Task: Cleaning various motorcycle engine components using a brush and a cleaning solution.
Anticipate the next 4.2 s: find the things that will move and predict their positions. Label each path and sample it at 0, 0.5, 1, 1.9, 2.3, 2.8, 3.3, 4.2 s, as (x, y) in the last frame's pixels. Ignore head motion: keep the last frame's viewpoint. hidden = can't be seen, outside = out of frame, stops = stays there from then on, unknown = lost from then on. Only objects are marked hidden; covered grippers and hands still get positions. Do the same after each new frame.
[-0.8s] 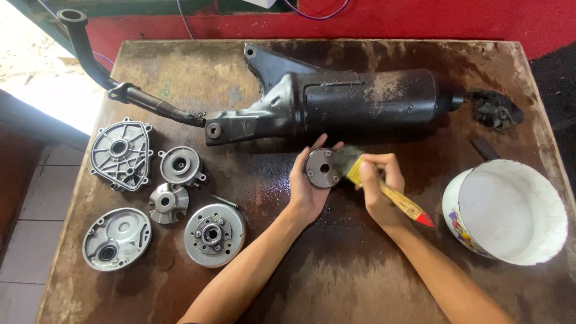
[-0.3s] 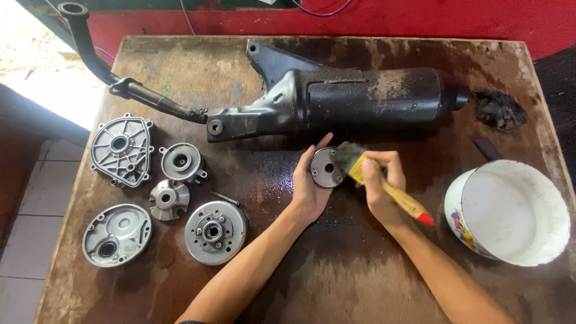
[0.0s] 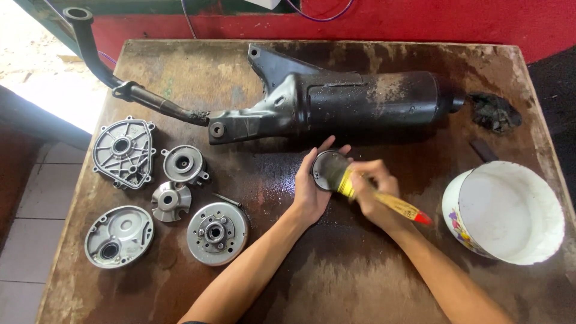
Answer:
yellow paintbrush with red tip: (376, 194) (373, 197) (373, 199) (385, 191) (387, 187) (382, 186) (379, 185) (375, 195)

